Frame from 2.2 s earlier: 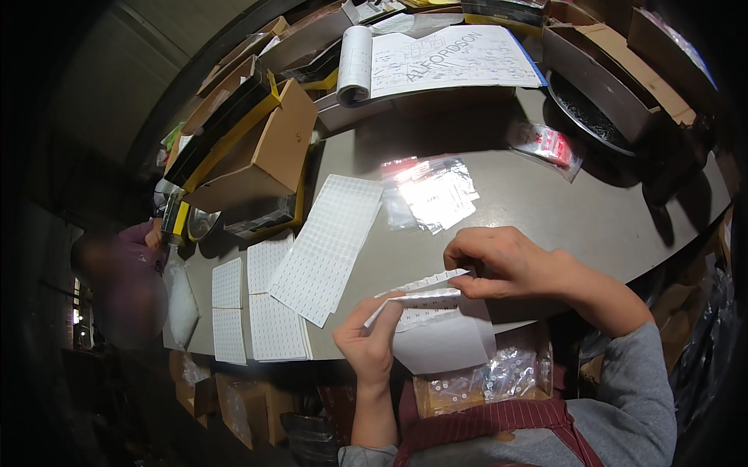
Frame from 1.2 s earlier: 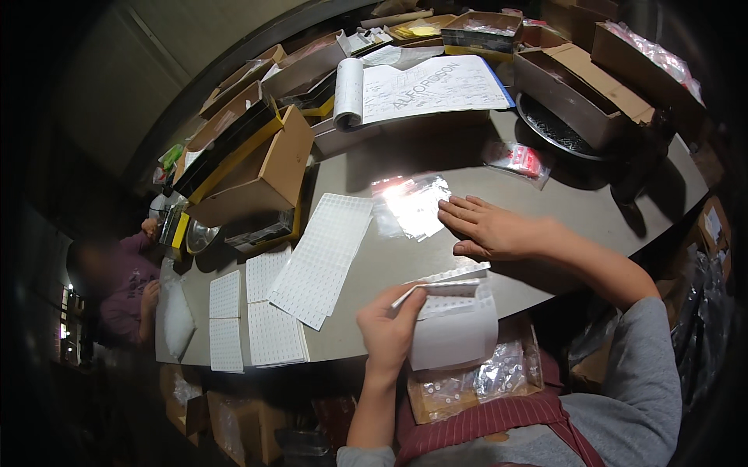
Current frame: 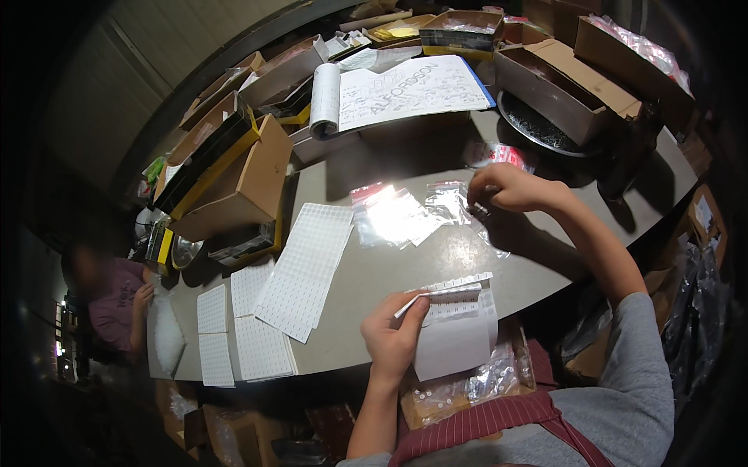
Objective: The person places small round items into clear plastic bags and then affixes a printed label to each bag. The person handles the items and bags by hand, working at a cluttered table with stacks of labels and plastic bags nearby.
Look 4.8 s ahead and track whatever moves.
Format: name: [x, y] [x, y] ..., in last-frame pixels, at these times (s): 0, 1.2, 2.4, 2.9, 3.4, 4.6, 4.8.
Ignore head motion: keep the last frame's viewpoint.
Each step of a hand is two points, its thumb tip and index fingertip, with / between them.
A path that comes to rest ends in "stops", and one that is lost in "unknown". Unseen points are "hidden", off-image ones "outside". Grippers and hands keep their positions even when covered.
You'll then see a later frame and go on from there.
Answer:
small clear zip bag: [489, 228] [469, 214] [480, 226] [481, 214] stops
right hand: [494, 199]/[471, 201] [472, 174]/[502, 167] [497, 230]/[498, 222] [446, 203]/[442, 191] [461, 273]/[459, 261] [417, 157]/[422, 158] [423, 157]/[426, 143]

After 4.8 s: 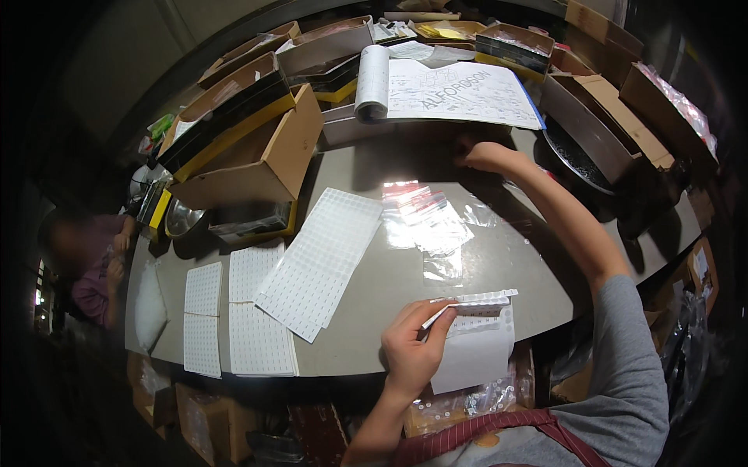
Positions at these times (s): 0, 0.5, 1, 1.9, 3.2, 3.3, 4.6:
right hand: [456, 163]/[458, 149] [447, 254]/[451, 247] [441, 250]/[453, 247] [454, 255]/[460, 245] [491, 321]/[484, 306] [490, 322]/[483, 306] [475, 197]/[478, 185]

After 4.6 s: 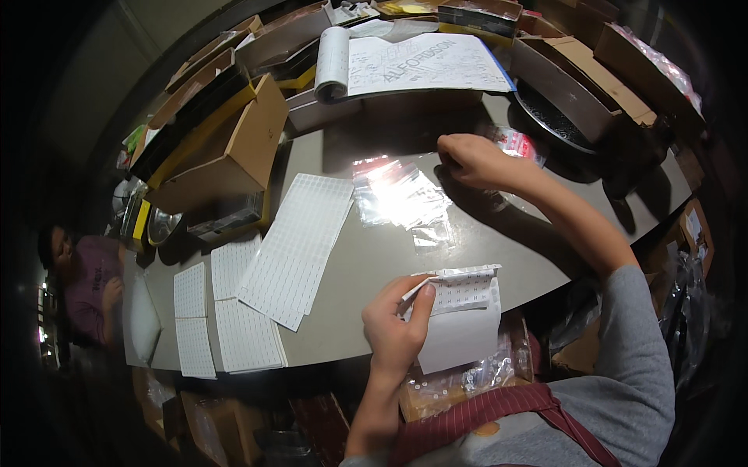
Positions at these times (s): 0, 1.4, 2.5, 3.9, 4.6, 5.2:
small clear zip bag: [452, 171] [452, 171] [452, 171] [452, 171] [452, 171] [471, 182]
left hand: [428, 289]/[427, 279] [426, 290]/[426, 280] [426, 290]/[428, 276] [426, 287]/[424, 276] [431, 294]/[431, 283] [413, 304]/[416, 287]
right hand: [447, 168]/[450, 156] [445, 242]/[447, 225] [465, 293]/[451, 278] [486, 276]/[479, 266] [428, 148]/[435, 129] [478, 193]/[464, 167]

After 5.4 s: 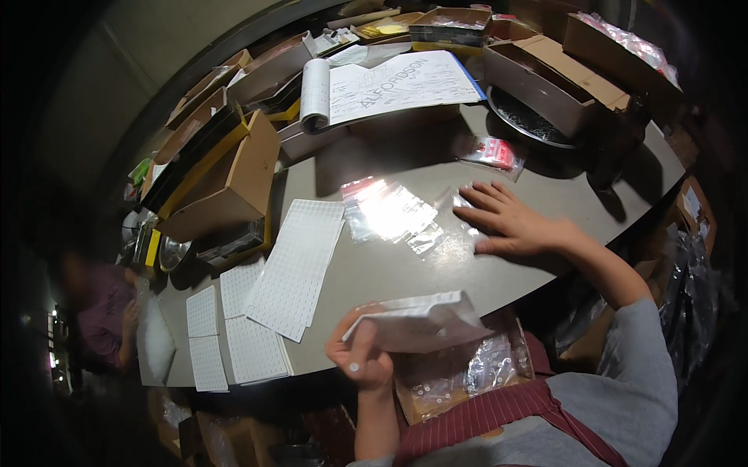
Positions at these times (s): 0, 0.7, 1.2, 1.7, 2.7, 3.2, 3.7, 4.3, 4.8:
folded sheet of round number labels: [421, 323] [378, 360] [414, 338] [415, 325] [416, 324] [418, 323] [420, 327] [421, 331] [416, 326]
small clear zip bag: hidden hidden hidden hidden hidden hidden [429, 218] [443, 234] [443, 234]
left hand: [367, 327]/[369, 308] [319, 371]/[322, 350] [376, 330]/[379, 316] [380, 301]/[385, 292] [380, 300]/[382, 293] [379, 300]/[381, 292] [383, 299]/[383, 291] [383, 299]/[383, 290] [372, 300]/[371, 290]
right hand: [479, 256]/[459, 213] [490, 377]/[469, 364] [454, 304]/[440, 288] [456, 285]/[442, 271] [418, 207]/[405, 202] [429, 196]/[421, 174] [425, 204]/[438, 190] [415, 198]/[429, 182] [425, 197]/[419, 189]

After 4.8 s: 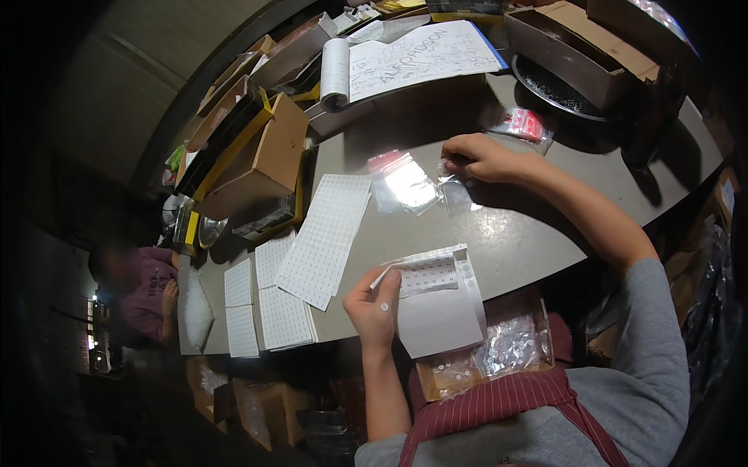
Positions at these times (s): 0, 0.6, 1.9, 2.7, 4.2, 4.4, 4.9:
folded sheet of round number labels: [437, 300] [435, 298] [436, 299] [463, 310] [535, 334] [538, 333] [538, 356]
small clear zip bag: [460, 173] [468, 159] [485, 174] [493, 191] [535, 256] [535, 257] [538, 264]
left hand: [394, 272]/[395, 263] [388, 270]/[388, 261] [393, 266]/[393, 261] [433, 277]/[434, 268] [530, 315]/[530, 312] [530, 313]/[531, 310] [515, 337]/[525, 331]
right hand: [452, 170]/[446, 161] [477, 159]/[438, 141] [474, 155]/[476, 154] [496, 202]/[503, 180] [564, 304]/[560, 290] [561, 280]/[561, 264] [547, 270]/[537, 234]

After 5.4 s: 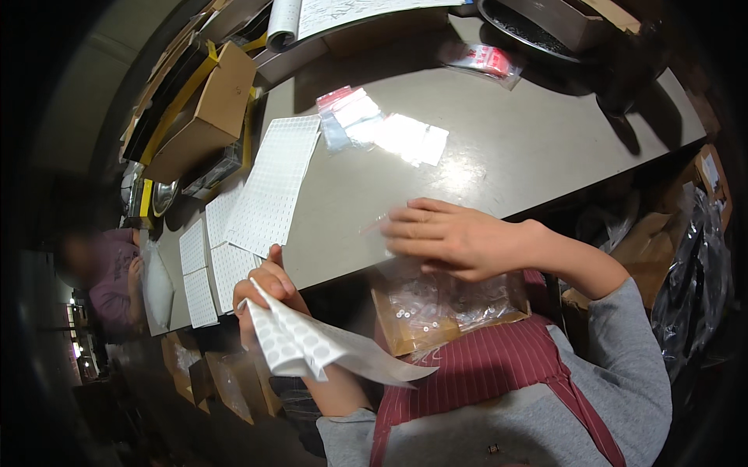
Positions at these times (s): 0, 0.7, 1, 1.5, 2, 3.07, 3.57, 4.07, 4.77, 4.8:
folded sheet of round number labels: [321, 347] [420, 254] [420, 256] [429, 249] [428, 248] [422, 241] [425, 245] [426, 246] [408, 259] [401, 263]
small clear zip bag: [427, 145] [427, 145] [427, 145] [427, 145] [432, 141] [466, 148] [453, 158] stops
left hand: [248, 309]/[269, 310] [389, 216]/[391, 204] [394, 218]/[396, 205] [395, 213]/[397, 205] [398, 217]/[399, 211] [381, 220]/[384, 212] [381, 219]/[382, 216] [382, 218]/[381, 215] [361, 259]/[367, 245] [357, 266]/[363, 250]
right hand: [433, 264]/[402, 247] [426, 229]/[402, 201] [420, 264]/[383, 234] [414, 181]/[408, 166] [429, 129]/[433, 110] [472, 159]/[453, 130] [467, 147]/[455, 121] [463, 214]/[445, 190] [463, 149]/[456, 130] [464, 151]/[456, 130]

